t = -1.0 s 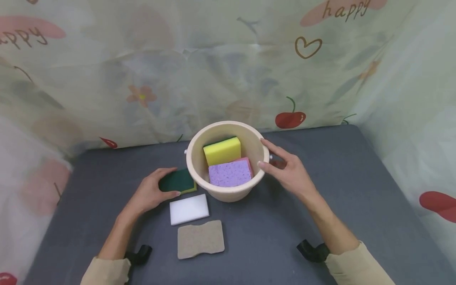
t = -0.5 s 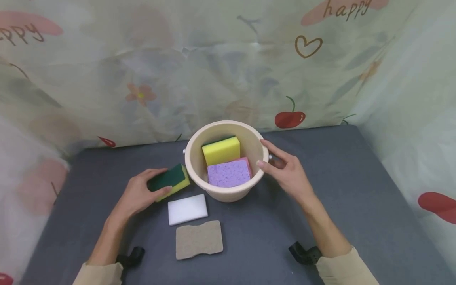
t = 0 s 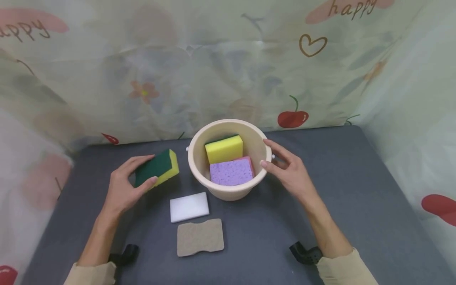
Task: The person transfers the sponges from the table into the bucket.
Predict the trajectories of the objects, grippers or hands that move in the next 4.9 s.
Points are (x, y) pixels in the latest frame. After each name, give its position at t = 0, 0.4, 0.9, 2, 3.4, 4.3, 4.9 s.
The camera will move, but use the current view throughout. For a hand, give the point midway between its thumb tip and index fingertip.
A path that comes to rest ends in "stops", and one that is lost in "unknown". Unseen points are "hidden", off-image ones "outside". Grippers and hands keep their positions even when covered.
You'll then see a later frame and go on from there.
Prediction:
sponge with dark green top and yellow base: (157, 169) (152, 162) (170, 159) (224, 153) (235, 164) (231, 171) (231, 171)
left hand: (158, 166) (153, 160) (170, 158) (226, 155) (234, 162) (202, 161) (189, 177)

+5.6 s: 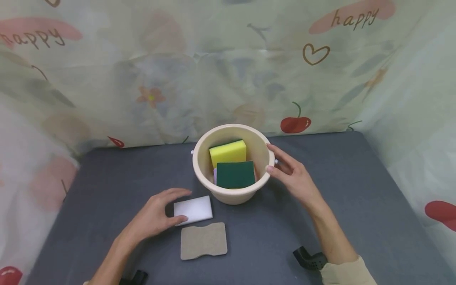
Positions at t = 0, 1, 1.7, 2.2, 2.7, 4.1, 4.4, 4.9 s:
white rectangular sponge: (193, 210) (192, 208) (187, 208) (192, 215) (197, 218) (222, 164) (228, 160) (234, 153)
left hand: (192, 203) (195, 207) (192, 207) (194, 217) (198, 220) (222, 165) (227, 161) (232, 156)

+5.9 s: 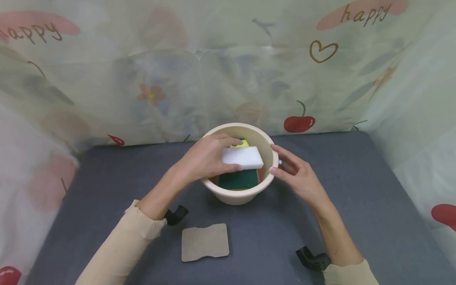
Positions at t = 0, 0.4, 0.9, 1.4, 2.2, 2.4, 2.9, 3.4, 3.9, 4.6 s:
left hand: (241, 156) (240, 155) (231, 158) (221, 169) (205, 195) (203, 203) (205, 218) (207, 235) (209, 241) (211, 237)

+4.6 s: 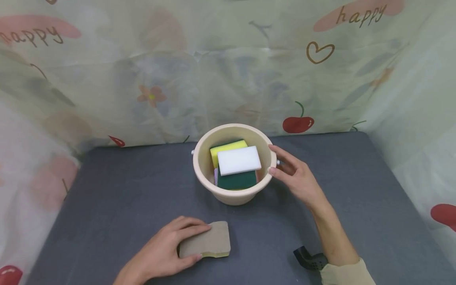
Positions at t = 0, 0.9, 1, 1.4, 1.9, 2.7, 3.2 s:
gray-beige contoured sponge: (205, 241) (211, 233) (213, 232) (215, 218) (222, 184) (232, 159) (237, 159)
left hand: (209, 237) (213, 231) (215, 230) (216, 216) (220, 191) (231, 165) (237, 166)

